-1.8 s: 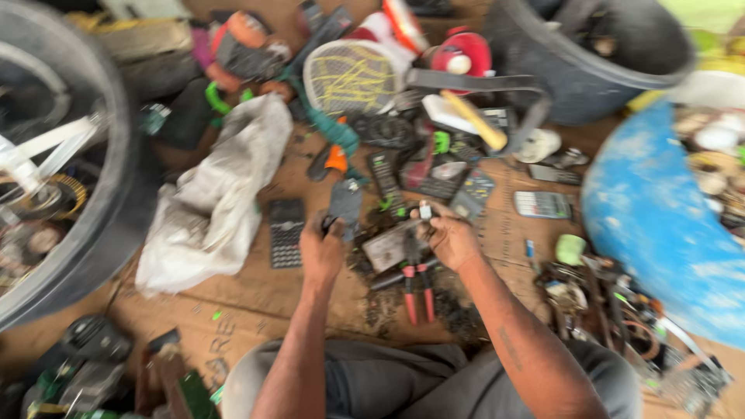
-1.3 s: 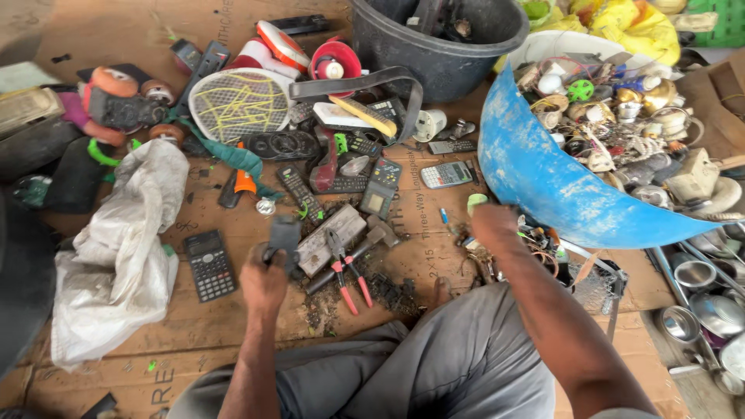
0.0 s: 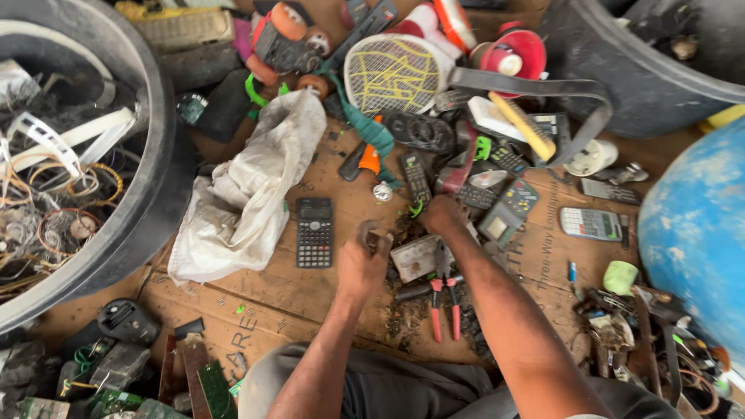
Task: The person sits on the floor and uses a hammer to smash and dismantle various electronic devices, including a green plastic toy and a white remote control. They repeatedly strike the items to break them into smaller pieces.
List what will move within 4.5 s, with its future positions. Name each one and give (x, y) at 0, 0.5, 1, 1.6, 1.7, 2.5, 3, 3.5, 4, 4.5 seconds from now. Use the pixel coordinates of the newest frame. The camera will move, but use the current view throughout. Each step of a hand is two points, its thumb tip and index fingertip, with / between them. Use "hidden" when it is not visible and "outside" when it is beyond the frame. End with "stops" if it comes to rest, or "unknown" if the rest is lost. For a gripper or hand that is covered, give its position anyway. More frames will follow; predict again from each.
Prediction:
dark grey remote control: (417, 182) (492, 170) (670, 268) (538, 326) (494, 289) (407, 249) (453, 291) (585, 253) (663, 329) (459, 274)
left hand: (388, 236)/(375, 224) (399, 249)/(393, 245) (416, 289)/(404, 282) (419, 285)/(408, 270) (421, 285)/(413, 266) (423, 262)/(403, 246) (449, 296)/(454, 270) (441, 275)/(440, 233) (424, 264)/(411, 238) (460, 284)/(453, 282)
right hand: (420, 210)/(437, 200) (491, 212)/(504, 204) (585, 300)/(581, 287) (513, 298)/(518, 296) (488, 316)/(504, 316) (482, 290)/(491, 279) (478, 297)/(478, 287) (523, 291)/(531, 293) (560, 309)/(556, 300) (453, 324)/(466, 317)

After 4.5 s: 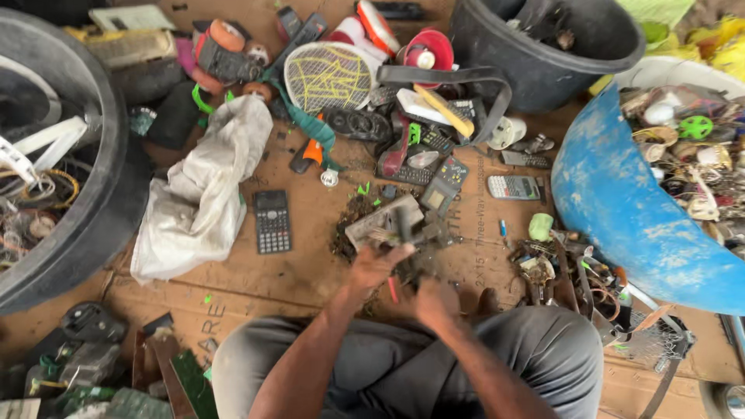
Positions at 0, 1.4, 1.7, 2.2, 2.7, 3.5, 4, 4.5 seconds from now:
dark grey remote control: (405, 242) (359, 232) (392, 266) (461, 230) (610, 24) hidden hidden hidden
maroon and grey telephone handset: (395, 149) (395, 149) (395, 149) (395, 149) (395, 149) (404, 165) (386, 253) (491, 105)
left hand: (407, 251)/(403, 251) (359, 230)/(356, 230) (392, 244)/(391, 239) (293, 219)/(293, 213) (339, 219)/(334, 211) (356, 212)/(353, 211) (335, 220)/(338, 219) (348, 228)/(346, 223)
right hand: (412, 294)/(423, 287) (390, 281)/(396, 256) (396, 264)/(411, 241) (463, 241)/(465, 227) (550, 146)/(555, 139) (422, 201)/(417, 190) (420, 263)/(413, 273) (522, 134)/(508, 134)

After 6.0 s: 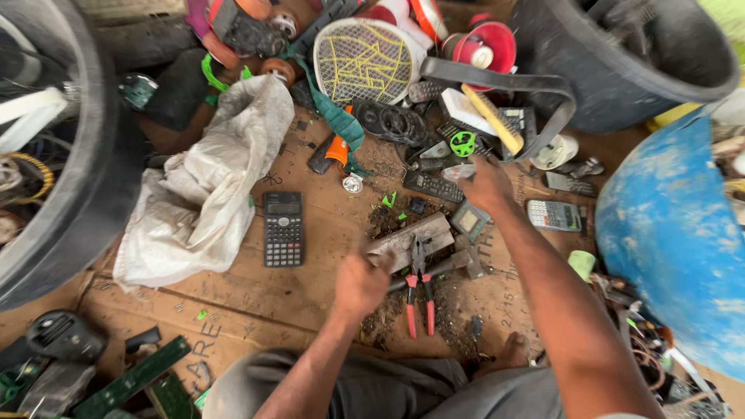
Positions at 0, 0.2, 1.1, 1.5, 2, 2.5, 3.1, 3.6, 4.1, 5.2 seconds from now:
white rectangular LED lamp (front casing): (469, 114) (457, 114) (406, 258) (425, 259) (463, 262) (470, 282) (458, 276) outside (696, 254) (431, 292)
left hand: (390, 250)/(366, 224) (396, 253)/(383, 233) (399, 256)/(413, 255) (422, 298)/(415, 260) (418, 283)/(403, 274) (392, 286)/(385, 268) (380, 266)/(370, 256) (381, 278)/(373, 263) (380, 283)/(373, 271) (451, 279)/(415, 254)
right hand: (459, 180)/(473, 154) (440, 147)/(460, 114) (416, 315)/(422, 280) (438, 301)/(416, 289) (446, 312)/(477, 289) (451, 312)/(452, 308) (443, 311)/(444, 309) (572, 313)/(634, 312) (557, 310)/(566, 299) (412, 341)/(413, 332)

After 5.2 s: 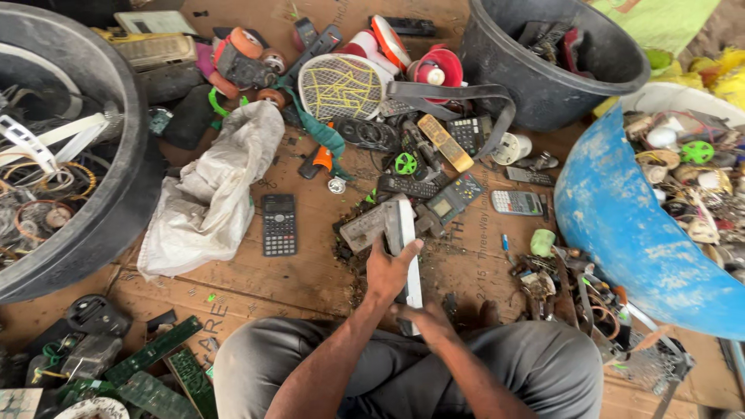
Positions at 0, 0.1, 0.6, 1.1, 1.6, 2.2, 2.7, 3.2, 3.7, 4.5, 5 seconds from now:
white rectangular LED lamp (front casing): (406, 263) (409, 263) (445, 242) (491, 235) (400, 247) (377, 238) (330, 231) (347, 233) (355, 228) (356, 243) (368, 231)
metal hammer: (412, 228) (412, 228) (412, 228) (412, 228) (412, 228) (412, 228) (413, 232) (414, 239) (425, 219) (401, 232) (427, 224)
left hand: (417, 245)/(390, 233) (418, 247)/(394, 234) (357, 215)/(361, 216) (368, 222)/(368, 220) (407, 248)/(407, 238) (394, 252)/(372, 235) (339, 255)/(307, 224) (346, 263)/(340, 217) (343, 245)/(337, 219) (353, 238)/(348, 219) (375, 254)/(358, 194)
right hand: (395, 309)/(398, 305) (395, 312)/(399, 312) (429, 279)/(444, 278) (437, 265)/(462, 261) (392, 299)/(419, 277) (368, 305)/(386, 263) (365, 265)/(368, 281) (404, 239)/(398, 245) (425, 250)/(419, 245) (408, 242)/(417, 247) (438, 229)/(428, 243)

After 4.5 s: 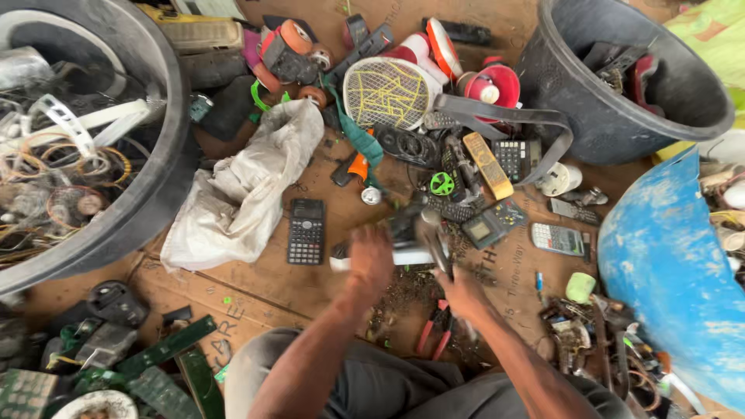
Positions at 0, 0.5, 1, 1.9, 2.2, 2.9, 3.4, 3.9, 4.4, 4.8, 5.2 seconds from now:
white rectangular LED lamp (front casing): (387, 254) (403, 247) (422, 265) (435, 337) (442, 350) (477, 373) stops
black lamp back casing with wires: hidden hidden hidden (387, 261) (333, 234) (357, 244) (340, 235) (357, 232) (382, 275) (375, 272) (374, 252)
green and white LED board: hidden hidden hidden hidden (359, 295) (359, 295) (397, 336) (382, 323) outside stops
metal hammer: (438, 250) (470, 250) (485, 269) (475, 285) stops
left hand: (384, 246)/(380, 224) (406, 267)/(395, 202) (422, 261)/(398, 237) (393, 230)/(393, 221) (310, 194)/(313, 189) (328, 207)/(329, 195) (286, 203)/(288, 205) (332, 213)/(337, 208) (384, 236)/(385, 227) (382, 226)/(379, 214) (389, 230)/(361, 230)
right hand: (442, 258)/(450, 264) (480, 253)/(466, 267) (466, 268)/(473, 266) (400, 307)/(437, 268) (439, 334)/(479, 315) (385, 294)/(390, 277) (427, 371)/(435, 371) (436, 362)/(433, 346) (372, 301)/(384, 273) (389, 317)/(396, 288) (356, 320)/(370, 316)

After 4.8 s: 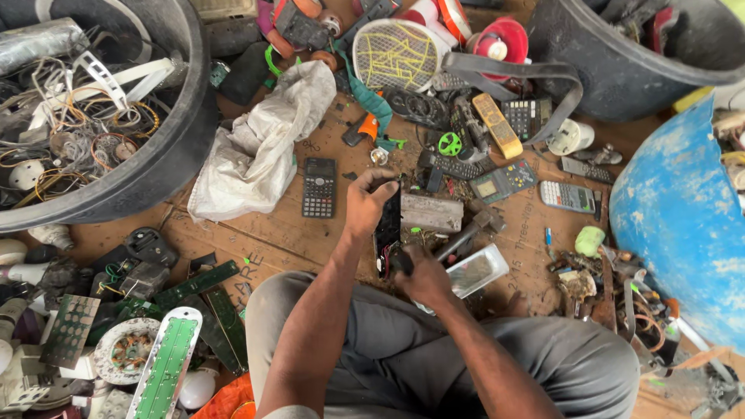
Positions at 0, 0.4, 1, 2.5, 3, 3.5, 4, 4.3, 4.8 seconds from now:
black lamp back casing with wires: (388, 230) (387, 215) (432, 242) (332, 186) (371, 203) (371, 194) stops
left hand: (394, 185)/(391, 176) (401, 192)/(375, 193) (428, 219)/(411, 184) (295, 149)/(304, 151) (362, 168)/(365, 155) (355, 157)/(364, 150) (341, 159)/(360, 154) (344, 160)/(362, 155) (331, 150)/(368, 159)
right hand: (400, 275)/(408, 250) (370, 278)/(383, 276) (396, 272)/(397, 275) (400, 335)/(410, 332) (440, 239)/(451, 229) (456, 264)/(484, 264) (453, 269)/(475, 268) (453, 266)/(475, 265) (495, 229)/(478, 223)

